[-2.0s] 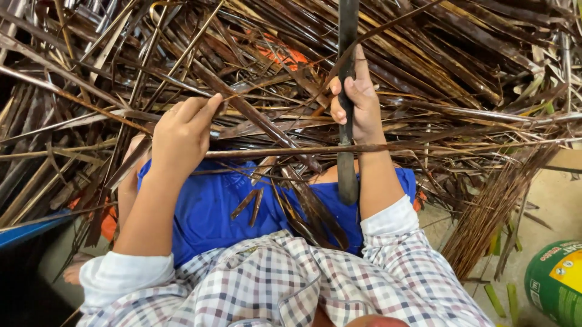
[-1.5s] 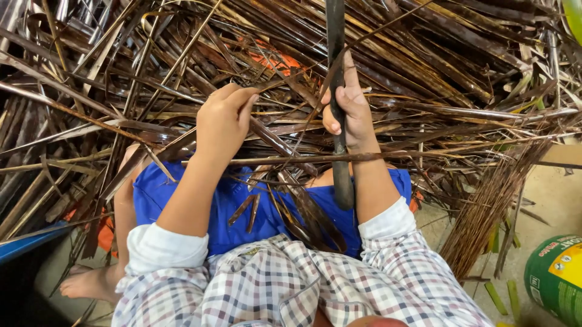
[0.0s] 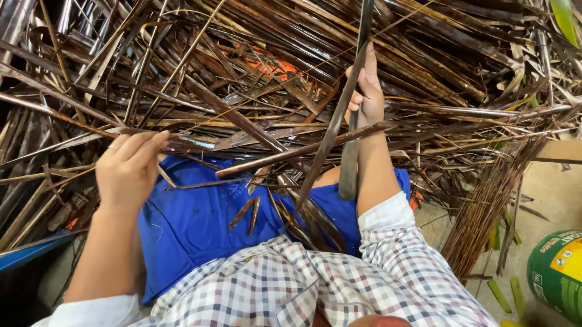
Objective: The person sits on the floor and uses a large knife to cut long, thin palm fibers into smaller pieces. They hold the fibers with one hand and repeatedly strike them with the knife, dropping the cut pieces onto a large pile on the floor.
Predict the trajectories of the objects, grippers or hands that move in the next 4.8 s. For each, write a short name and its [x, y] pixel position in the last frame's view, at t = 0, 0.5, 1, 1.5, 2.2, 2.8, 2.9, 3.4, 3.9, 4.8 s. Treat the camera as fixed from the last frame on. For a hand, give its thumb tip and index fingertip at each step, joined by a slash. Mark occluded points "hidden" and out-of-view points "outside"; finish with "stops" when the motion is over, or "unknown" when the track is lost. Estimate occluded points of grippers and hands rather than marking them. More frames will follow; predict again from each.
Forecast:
large machete knife: [357, 80] [363, 80] [358, 79] [347, 68] [327, 88] [311, 98] [311, 100] [289, 101] [290, 100] [273, 114]
thin brown palm leaf rib: [282, 84] [210, 105] [151, 102] [74, 99] [302, 61] [321, 65] [319, 66] [307, 61] [298, 66] [283, 83]
curved brown palm leaf strip: [335, 127] [362, 175] [370, 194] [326, 180] [334, 172] [342, 163] stops
left hand: [159, 139]/[167, 134] [44, 153]/[57, 151] unknown
right hand: [361, 70]/[371, 42] [362, 72]/[375, 43] [362, 68]/[369, 42] [345, 70]/[351, 50] [331, 97]/[321, 64] [313, 102]/[308, 79] [313, 103]/[308, 75] [294, 122]/[292, 75] [296, 118]/[297, 77] [283, 135]/[277, 89]

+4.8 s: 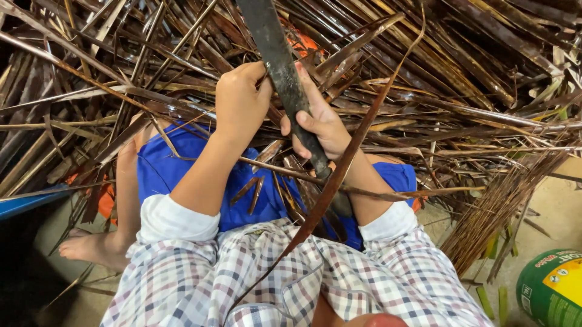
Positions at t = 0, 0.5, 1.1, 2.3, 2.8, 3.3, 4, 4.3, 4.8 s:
large machete knife: [291, 91] [319, 81] [344, 78] [327, 81] [297, 90] [300, 82] [312, 93] [298, 114] [299, 111]
thin brown palm leaf rib: [305, 58] [295, 70] [284, 60] [290, 72] [276, 73] [281, 76] [222, 78] [242, 99] [283, 154]
left hand: [264, 77]/[258, 94] [273, 81]/[280, 80] [249, 82]/[256, 82] [257, 88]/[263, 87] [267, 83]/[267, 79] [271, 87]/[274, 82] [202, 95]/[203, 92] [229, 112]/[230, 109] [294, 196]/[294, 161]
right hand: [299, 114]/[297, 64] [322, 95]/[328, 53] [341, 74]/[356, 38] [327, 93]/[340, 47] [305, 114]/[308, 61] [307, 110]/[313, 61] [310, 90]/[338, 61] [293, 114]/[319, 98] [294, 115]/[327, 106]

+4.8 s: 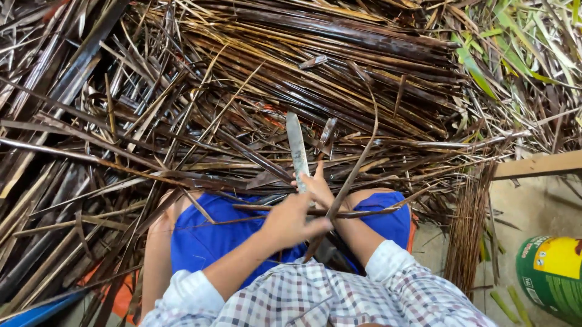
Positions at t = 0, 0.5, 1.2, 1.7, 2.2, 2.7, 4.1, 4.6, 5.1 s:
large machete knife: [301, 171] [301, 176] [320, 179] [315, 180] [313, 183] [303, 183] [355, 105] [359, 100] [353, 104]
thin brown palm leaf rib: [296, 208] [297, 211] [324, 208] [461, 248] hidden hidden hidden hidden hidden
long dark brown palm leaflet: hidden hidden hidden hidden hidden hidden [308, 126] [305, 113] [300, 89]
curved brown palm leaf strip: [350, 180] [345, 173] [209, 157] [179, 164] [161, 186] stops
left hand: [332, 223]/[321, 200] [328, 221]/[332, 204] [213, 195]/[221, 169] [197, 158]/[190, 146] [314, 212]/[302, 183] [308, 206]/[305, 197] [311, 117]/[304, 122] unknown
right hand: [300, 173]/[322, 163] [303, 172]/[322, 159] [314, 193]/[317, 178] [470, 237]/[467, 226] [451, 253]/[456, 261] [330, 115]/[337, 107] [355, 110]/[354, 107] [360, 108]/[357, 103] [354, 109]/[351, 106]

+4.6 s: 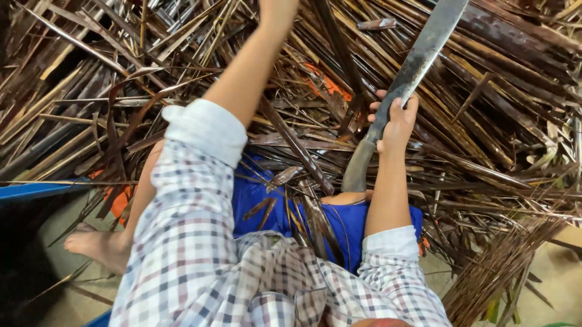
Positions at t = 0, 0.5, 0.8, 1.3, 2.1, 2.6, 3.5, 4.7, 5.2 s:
large machete knife: [403, 86] [394, 89] [396, 91] [343, 101] [341, 102] [343, 104] [348, 108] [341, 109] [343, 110]
long dark brown palm leaflet: [339, 83] [329, 51] [315, 52] [355, 44] [408, 65] [397, 68] [419, 81] [416, 82] [379, 69]
right hand: [400, 97]/[400, 89] [393, 96]/[392, 91] [394, 100]/[394, 93] [354, 125]/[354, 95] [346, 129]/[354, 97] [349, 138]/[355, 100] [352, 134]/[358, 101] [348, 131]/[354, 103] [349, 131]/[354, 98]

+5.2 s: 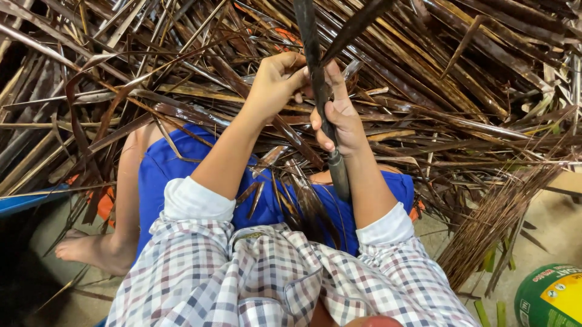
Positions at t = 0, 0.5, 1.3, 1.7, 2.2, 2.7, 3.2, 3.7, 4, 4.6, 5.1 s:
large machete knife: [319, 84] [310, 85] [306, 90] [298, 93] [316, 89] [334, 85] [364, 73] [369, 68] [384, 65] [284, 86] [303, 85]
long dark brown palm leaflet: [355, 29] [346, 31] [348, 39] [339, 44] [334, 51] [333, 64] [315, 65] [232, 80] [252, 68] [328, 23] [357, 44]
left hand: [311, 71]/[314, 72] [304, 72]/[314, 64] [311, 76]/[312, 71] [296, 82]/[297, 82] [278, 103]/[280, 95] [255, 129]/[265, 125] [140, 117]/[143, 112] [52, 118]/[61, 111] [52, 117]/[50, 104] [287, 71]/[286, 66] [292, 88]/[294, 90]
right hand: [329, 106]/[332, 67] [316, 101]/[324, 63] [311, 102]/[316, 65] [302, 107]/[310, 66] [314, 95]/[321, 61] [332, 81]/[343, 52] [362, 68]/[382, 46] [368, 67]/[388, 47] [379, 64]/[408, 45] [299, 114]/[316, 67] [318, 120]/[318, 77]

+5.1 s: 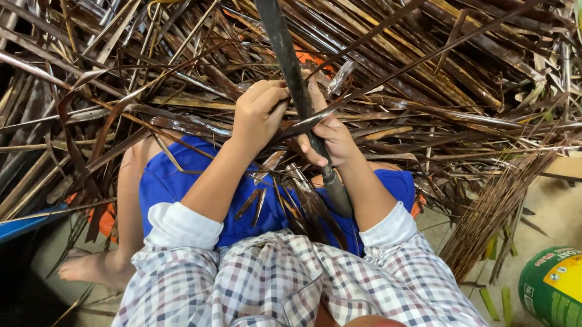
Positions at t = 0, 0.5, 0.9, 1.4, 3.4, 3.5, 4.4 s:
large machete knife: [298, 91] [336, 86] [312, 95] [323, 91] [388, 74] [388, 74] [286, 96]
long dark brown palm leaflet: [350, 47] [329, 59] [326, 63] [335, 66] [190, 131] [196, 128] [312, 64]
left hand: [288, 95]/[290, 97] [277, 100]/[279, 93] [282, 101]/[285, 96] [284, 107]/[285, 103] [21, 186]/[14, 183] unknown
right hand: [316, 126]/[312, 82] [334, 93]/[350, 51] [319, 110]/[319, 73] [328, 107]/[332, 72] [386, 73]/[404, 45] [384, 74]/[406, 46] [295, 131]/[303, 79]

